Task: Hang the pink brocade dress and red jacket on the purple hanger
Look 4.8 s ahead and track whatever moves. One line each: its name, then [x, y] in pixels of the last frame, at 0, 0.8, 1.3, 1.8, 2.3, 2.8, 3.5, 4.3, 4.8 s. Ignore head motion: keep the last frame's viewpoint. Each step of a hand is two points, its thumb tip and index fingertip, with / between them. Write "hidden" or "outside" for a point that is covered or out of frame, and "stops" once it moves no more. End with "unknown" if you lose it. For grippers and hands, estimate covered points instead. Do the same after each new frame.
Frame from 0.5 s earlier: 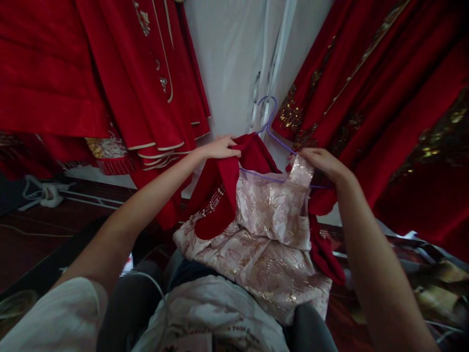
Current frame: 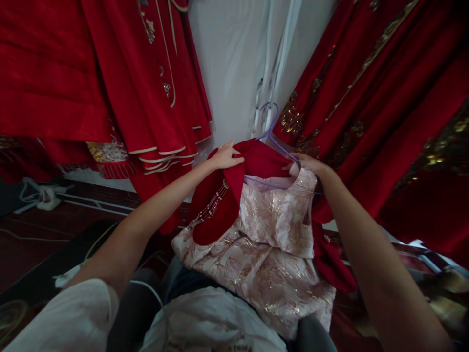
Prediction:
red jacket with jeweled clasps: [227, 188] [245, 177] [251, 174] [258, 199] [258, 202] stops
left hand: [242, 159]/[240, 161] [245, 165]/[244, 165] [243, 167]/[241, 163] [256, 190]/[261, 184] [255, 190]/[256, 185] [261, 187]/[258, 187] [262, 188]/[261, 190] [262, 188]/[261, 190] [257, 184]/[263, 187]
right hand: [286, 158]/[290, 157] [338, 173]/[336, 173] [268, 188]/[266, 181] [264, 189]/[268, 179] [267, 192]/[265, 180] [268, 185]/[263, 175] [266, 185]/[265, 175] [263, 185]/[262, 177] [265, 210]/[272, 176]

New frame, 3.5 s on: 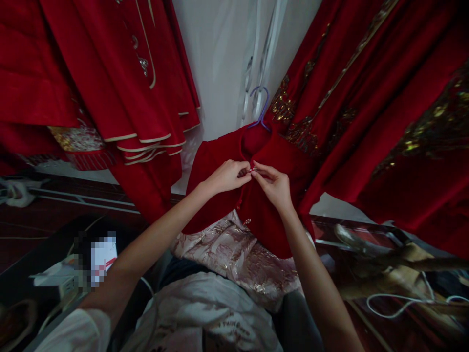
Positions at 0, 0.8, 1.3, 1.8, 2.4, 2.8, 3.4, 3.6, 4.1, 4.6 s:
left hand: [250, 177]/[249, 178] [250, 177]/[250, 178] [246, 173]/[251, 176] [236, 179]/[249, 186] [231, 193]/[232, 193] [235, 195]/[234, 194] [221, 186]/[216, 179] [221, 186]/[219, 180] stops
right hand: [254, 174]/[254, 163] [252, 174]/[251, 166] [253, 198]/[260, 165] [267, 216]/[252, 196] [232, 202]/[236, 195] [232, 201]/[239, 192] [248, 201]/[243, 193] [239, 191]/[238, 182] [228, 183]/[224, 177] [228, 180]/[224, 175]

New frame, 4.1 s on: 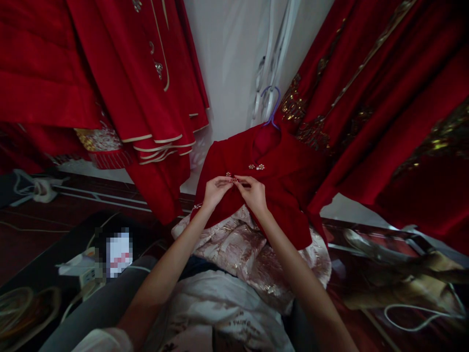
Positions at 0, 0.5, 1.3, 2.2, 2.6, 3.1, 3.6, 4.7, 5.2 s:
left hand: [234, 184]/[231, 180] [232, 183]/[232, 179] [235, 217]/[238, 208] [241, 208]/[239, 203] [237, 209]/[238, 206] [237, 208]/[238, 205] [238, 209]/[239, 204] [241, 213]/[241, 209] [242, 209]/[241, 208]
right hand: [238, 183]/[235, 177] [238, 180]/[235, 174] [250, 218]/[251, 207] [253, 202]/[254, 196] [243, 207]/[245, 202] [243, 206]/[245, 202] [243, 205]/[244, 202] [260, 200]/[257, 199] [251, 210]/[248, 206]

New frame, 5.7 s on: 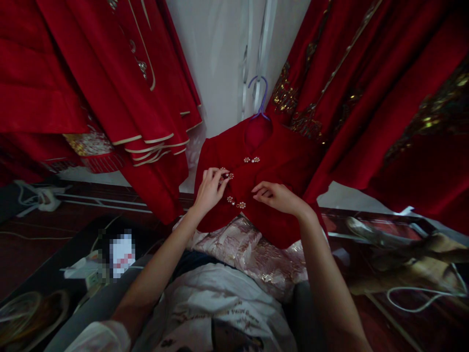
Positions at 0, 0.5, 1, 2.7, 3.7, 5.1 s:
red jacket with jeweled clasps: [252, 181] [254, 183] [256, 183] [259, 141] [315, 220] [315, 220]
pink brocade dress: [245, 250] [245, 250] [245, 250] [245, 250] [254, 224] [258, 229]
left hand: [228, 181]/[230, 175] [230, 176]/[236, 176] [254, 160]/[256, 157] unknown
right hand: [256, 197]/[253, 195] [264, 194]/[261, 191] [266, 194]/[263, 191] [303, 134]/[309, 138] [323, 149]/[319, 152] [335, 169]/[336, 166]

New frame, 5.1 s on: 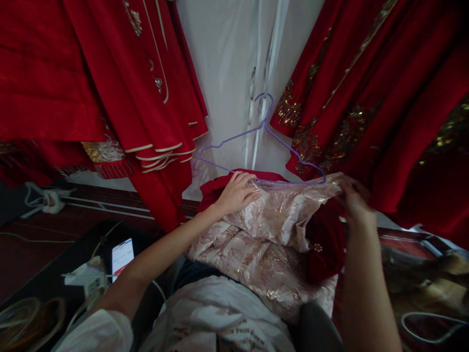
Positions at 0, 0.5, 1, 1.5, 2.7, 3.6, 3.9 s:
red jacket with jeweled clasps: [324, 240] [324, 240] [324, 240] [324, 240] [324, 240] [325, 246] [326, 249]
left hand: [259, 195]/[258, 192] [259, 193]/[257, 192] [258, 192]/[257, 192] [265, 191]/[264, 191] [230, 141]/[229, 143] [223, 189]/[224, 184] [216, 190]/[218, 185]
right hand: [339, 182]/[341, 179] [350, 177]/[351, 171] [353, 173]/[352, 167] [307, 157]/[306, 158] [307, 159]/[310, 163] stops

